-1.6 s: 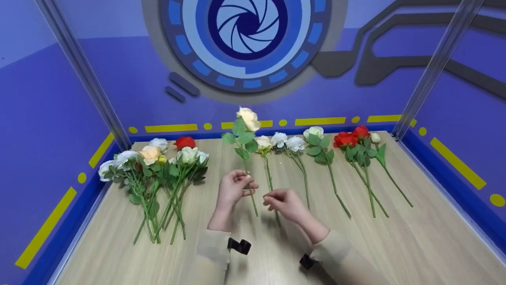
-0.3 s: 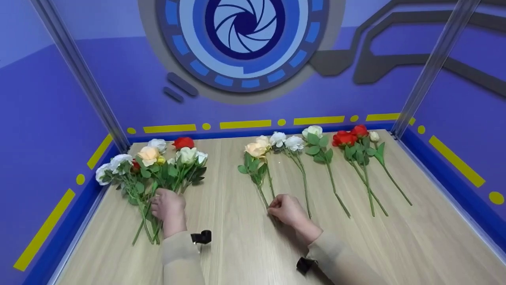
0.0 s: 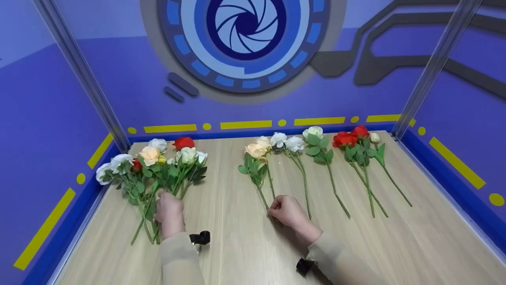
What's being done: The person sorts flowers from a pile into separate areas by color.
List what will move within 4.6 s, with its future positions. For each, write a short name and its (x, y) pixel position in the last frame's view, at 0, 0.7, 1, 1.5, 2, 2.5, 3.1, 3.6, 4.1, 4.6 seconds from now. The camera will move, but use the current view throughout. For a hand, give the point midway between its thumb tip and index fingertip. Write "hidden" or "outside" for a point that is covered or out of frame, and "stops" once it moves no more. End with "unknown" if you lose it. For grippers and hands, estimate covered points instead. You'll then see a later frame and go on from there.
cream-green rose: (178, 179) (175, 177) (174, 176) (187, 160) (234, 155) (255, 156) (313, 141) (335, 155) (331, 164) (331, 167)
peach rose with side bud: (156, 181) (156, 181) (156, 181) (156, 181) (156, 181) (156, 181) (156, 181) (156, 181) (160, 182) (168, 179)
left hand: (173, 201) (177, 197) (177, 195) (193, 181) (241, 178) (254, 179) (186, 186) (179, 203) (179, 208) (182, 200)
right hand: (273, 214) (273, 215) (273, 215) (273, 213) (262, 208) (270, 199) (319, 176) (341, 183) (339, 188) (340, 190)

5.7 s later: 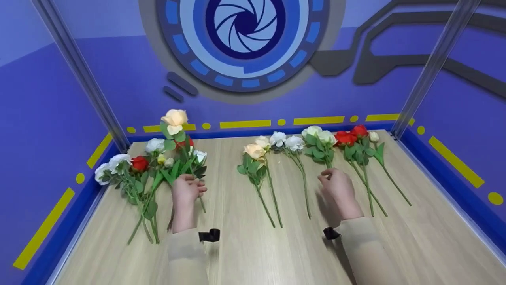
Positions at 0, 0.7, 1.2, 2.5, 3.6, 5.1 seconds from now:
peach rose with side bud: (182, 156) (242, 155) (253, 158) (261, 172) stops
white tulip: (172, 182) (172, 182) (172, 182) (181, 185) (185, 173) (308, 137)
left hand: (200, 181) (255, 180) (248, 181) (184, 199) (193, 182) (219, 175)
right hand: (322, 177) (263, 203) (267, 205) (276, 212) (276, 212) (314, 168)

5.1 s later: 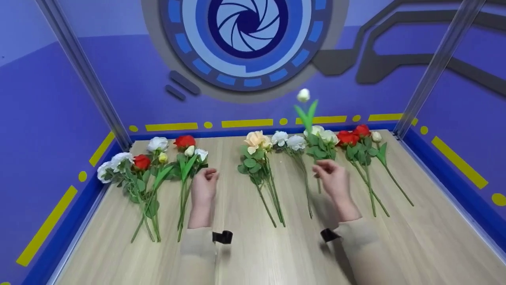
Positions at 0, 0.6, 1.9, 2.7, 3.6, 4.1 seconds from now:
white tulip: (310, 136) (384, 157) (390, 172) stops
white rose with dark leaves: (191, 177) (191, 177) (191, 180) (195, 168) (244, 157) (256, 158)
left hand: (221, 174) (189, 195) (191, 200) (199, 186) (250, 180) (262, 182)
right hand: (316, 168) (385, 175) (396, 190) (380, 168) (279, 191) (267, 203)

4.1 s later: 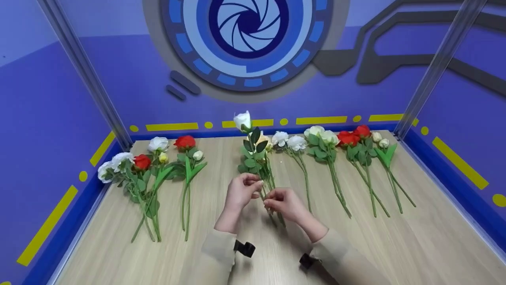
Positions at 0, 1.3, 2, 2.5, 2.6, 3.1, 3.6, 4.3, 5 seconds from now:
white rose with dark leaves: (256, 158) (293, 169) stops
white tulip: (187, 186) (187, 186) (189, 184) (189, 183) (189, 182) (202, 169) (243, 163) (267, 161) (357, 143)
left hand: (262, 182) (189, 199) (189, 201) (190, 195) (190, 192) (208, 179) (247, 179) (253, 179) (189, 194)
right hand: (268, 203) (311, 207) (310, 208) (307, 206) (306, 204) (298, 196) (271, 199) (278, 191) (357, 168)

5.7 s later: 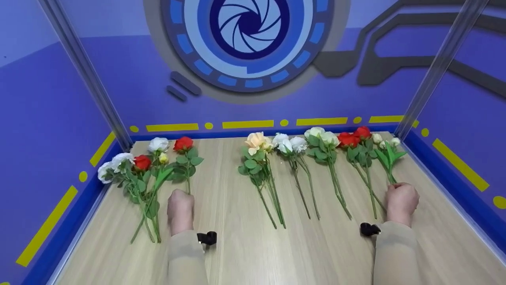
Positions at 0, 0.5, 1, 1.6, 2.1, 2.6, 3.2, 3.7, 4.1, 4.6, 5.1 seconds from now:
long-stemmed red rose: (188, 178) (192, 178) (194, 173) (208, 157) (228, 150) (250, 151) (257, 153) (283, 139) (326, 136) (349, 138) (361, 151)
white double-bloom flower spray: (132, 188) (132, 188) (132, 188) (132, 188) (132, 188) (132, 188) (132, 188) (132, 188) (132, 188) (127, 192) (149, 177)
smaller red rose: (148, 190) (148, 190) (148, 190) (148, 190) (148, 190) (148, 190) (148, 190) (148, 190) (148, 190) (144, 190) (165, 182)
yellow tulip: (155, 190) (155, 190) (155, 190) (155, 190) (155, 190) (155, 190) (155, 190) (155, 190) (155, 190) (155, 190) (172, 183)
white single-bloom flower: (155, 176) (155, 176) (155, 176) (155, 176) (155, 176) (155, 176) (155, 176) (155, 176) (155, 176) (155, 176) (167, 173)
left hand: (191, 203) (201, 195) (202, 190) (216, 180) (238, 176) (261, 180) (267, 182) (209, 177) (166, 192) (149, 205) (173, 197)
right hand: (394, 189) (393, 193) (393, 189) (359, 171) (313, 178) (271, 200) (269, 205) (296, 188) (331, 177) (349, 175) (367, 185)

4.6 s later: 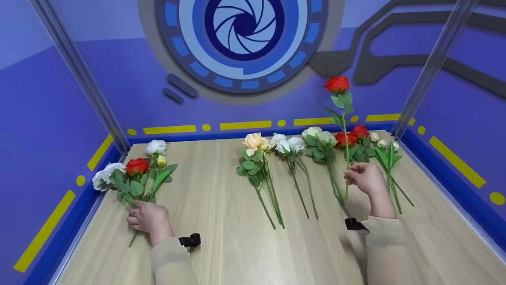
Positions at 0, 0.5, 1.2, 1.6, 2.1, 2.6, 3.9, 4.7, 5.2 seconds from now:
long-stemmed red rose: (345, 137) (358, 150) (360, 163) stops
white double-bloom flower spray: (125, 195) (146, 180) (175, 175) (172, 178) (171, 177) (179, 159) (251, 155) (292, 153) (300, 162)
smaller red rose: (142, 193) (163, 185) (190, 181) (190, 184) (190, 184) (190, 184) (190, 184) (190, 184) (185, 184)
yellow tulip: (153, 192) (169, 185) (199, 183) stops
white single-bloom flower: (153, 178) (165, 175) (199, 170) stops
left hand: (147, 208) (171, 200) (191, 190) (184, 191) (187, 190) (196, 180) (267, 185) (212, 182) (190, 196)
right hand: (347, 174) (364, 184) (371, 202) (370, 200) (369, 189) (343, 174) (267, 206) (301, 193) (311, 199)

